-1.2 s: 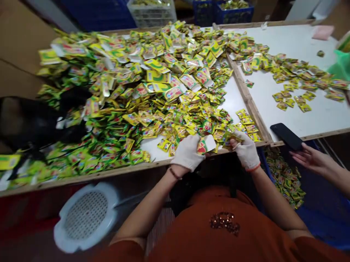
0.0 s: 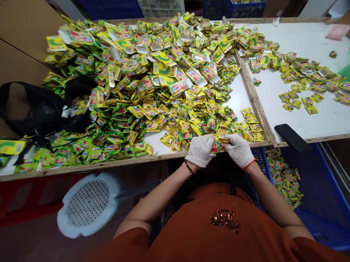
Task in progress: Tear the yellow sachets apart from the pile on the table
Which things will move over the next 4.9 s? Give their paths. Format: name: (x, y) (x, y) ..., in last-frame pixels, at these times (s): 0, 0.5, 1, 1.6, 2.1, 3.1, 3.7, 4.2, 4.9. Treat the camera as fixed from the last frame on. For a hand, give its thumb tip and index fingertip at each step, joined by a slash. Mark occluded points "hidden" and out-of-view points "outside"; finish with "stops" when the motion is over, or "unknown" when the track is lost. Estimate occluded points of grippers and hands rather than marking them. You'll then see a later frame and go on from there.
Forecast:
small yellow carton: (215, 146) (216, 147) (218, 149) (218, 155) (218, 159) (217, 164) (218, 163) (219, 162) (219, 160)
left hand: (214, 149)/(213, 138) (213, 151)/(213, 139) (217, 149)/(216, 136) (219, 148)/(215, 142) (223, 164)/(224, 160) (222, 170)/(219, 167) (224, 172)/(222, 167) (228, 167)/(223, 163) (224, 157)/(223, 156)
right hand: (222, 144)/(220, 139) (219, 146)/(216, 143) (214, 151)/(215, 153) (222, 147)/(222, 144) unknown

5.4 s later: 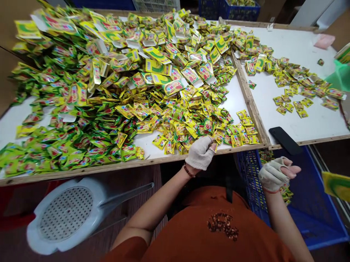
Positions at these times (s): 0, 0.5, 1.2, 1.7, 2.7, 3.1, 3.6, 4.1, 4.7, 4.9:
small yellow carton: (174, 87) (174, 87) (174, 87) (174, 87) (174, 87) (174, 87) (164, 73) (206, 134) (212, 136) (213, 137)
bunch of yellow and green sachets: hidden hidden (235, 131) (232, 132) (221, 137) (219, 134) (221, 135) (224, 130) (222, 133) (223, 135)
left hand: (218, 144)/(216, 142) (208, 133)/(211, 126) (215, 123)/(214, 123) (229, 125)/(223, 125) (224, 132)/(216, 137) (217, 127)/(213, 129) (177, 86)/(169, 73) (206, 138)/(204, 128) (210, 140)/(209, 128) (210, 141)/(210, 130)
right hand: (243, 154)/(239, 146) (222, 131)/(218, 124) (238, 128)/(238, 122) (233, 131)/(229, 126) (221, 134)/(218, 135) (220, 133)/(218, 129) (221, 134)/(220, 129) (223, 127)/(224, 121) (222, 134)/(220, 126) (224, 136)/(220, 133)

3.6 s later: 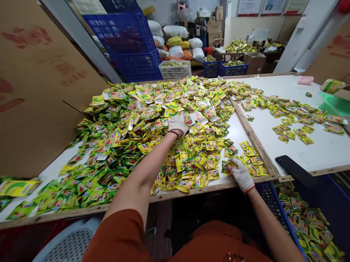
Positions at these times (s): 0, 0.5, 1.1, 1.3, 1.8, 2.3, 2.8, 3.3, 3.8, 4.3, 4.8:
small yellow carton: (180, 119) (214, 167) (220, 168) (221, 170) (222, 171) (225, 167) (223, 169) (223, 171) (222, 172) (288, 179) hidden
left hand: (189, 127)/(184, 118) (214, 171)/(212, 161) (218, 173)/(216, 161) (218, 173)/(217, 163) (221, 174)/(219, 162) (223, 165)/(220, 159) (221, 162)/(218, 162) (219, 161)/(218, 164) (218, 169)/(220, 165) (212, 148)/(212, 149) (214, 148)/(212, 144)
right hand: (229, 166)/(227, 161) (228, 159)/(230, 154) (229, 166)/(226, 159) (231, 168)/(227, 165) (225, 176)/(224, 178) (231, 162)/(228, 156) (226, 162)/(224, 159) (222, 161)/(223, 165) (225, 167)/(221, 167) (266, 158)/(249, 152) (227, 146)/(224, 140)

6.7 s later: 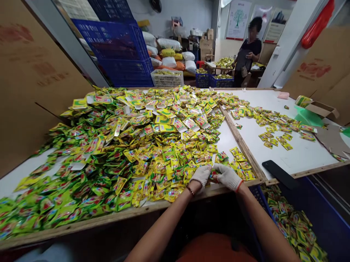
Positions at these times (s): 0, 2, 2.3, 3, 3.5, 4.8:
small yellow carton: (179, 125) (179, 125) (182, 124) (189, 145) (207, 166) (211, 174)
bunch of yellow and green sachets: (214, 175) (220, 165) (219, 166) (219, 166) (220, 164) (215, 169)
left hand: (214, 166)/(211, 173) (210, 159)/(208, 155) (181, 128)/(184, 124) (187, 148)/(185, 141) (207, 171)/(203, 161) (211, 173)/(207, 167)
right hand: (214, 177)/(210, 174) (220, 162)/(219, 159) (220, 164)/(219, 161) (219, 162)/(218, 161) (219, 160)/(218, 158) (213, 173)/(210, 175)

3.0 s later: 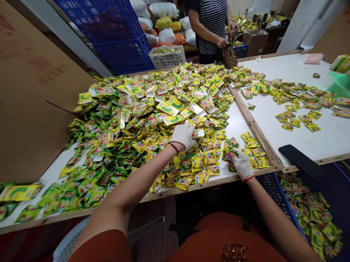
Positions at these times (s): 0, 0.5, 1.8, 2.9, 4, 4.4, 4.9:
small yellow carton: (196, 134) (216, 157) (220, 166) (221, 164) (219, 168) (219, 167) (217, 165)
left hand: (194, 137)/(191, 130) (216, 161)/(212, 150) (221, 163)/(217, 156) (220, 156)/(214, 153) (216, 159)/(216, 158) (216, 162)/(217, 160) (219, 162)/(217, 156)
right hand: (229, 152)/(228, 149) (229, 151)/(228, 147) (222, 164)/(220, 166) (222, 155)/(220, 150) (222, 158)/(217, 157) (222, 159)/(217, 158) (220, 160)/(217, 153)

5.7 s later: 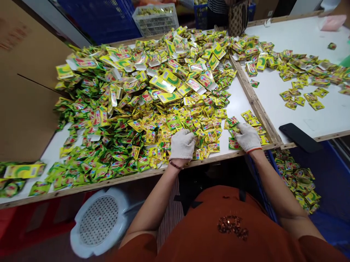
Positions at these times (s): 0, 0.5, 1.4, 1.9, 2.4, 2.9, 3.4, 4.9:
small yellow carton: (169, 97) (169, 97) (169, 97) (169, 97) (155, 94) (212, 145) (214, 141) (221, 142)
bunch of yellow and green sachets: (236, 131) (234, 133) (218, 136) (222, 131) (223, 134) (226, 130) (225, 137) (228, 135)
left hand: (196, 138)/(193, 143) (212, 137)/(210, 132) (216, 134)/(212, 130) (219, 126)/(217, 130) (165, 97)/(165, 93) (209, 139)/(205, 129) (212, 143)/(211, 134) (220, 146)/(218, 133)
right hand: (232, 132)/(235, 130) (232, 136)/(234, 129) (218, 136)/(219, 137) unknown

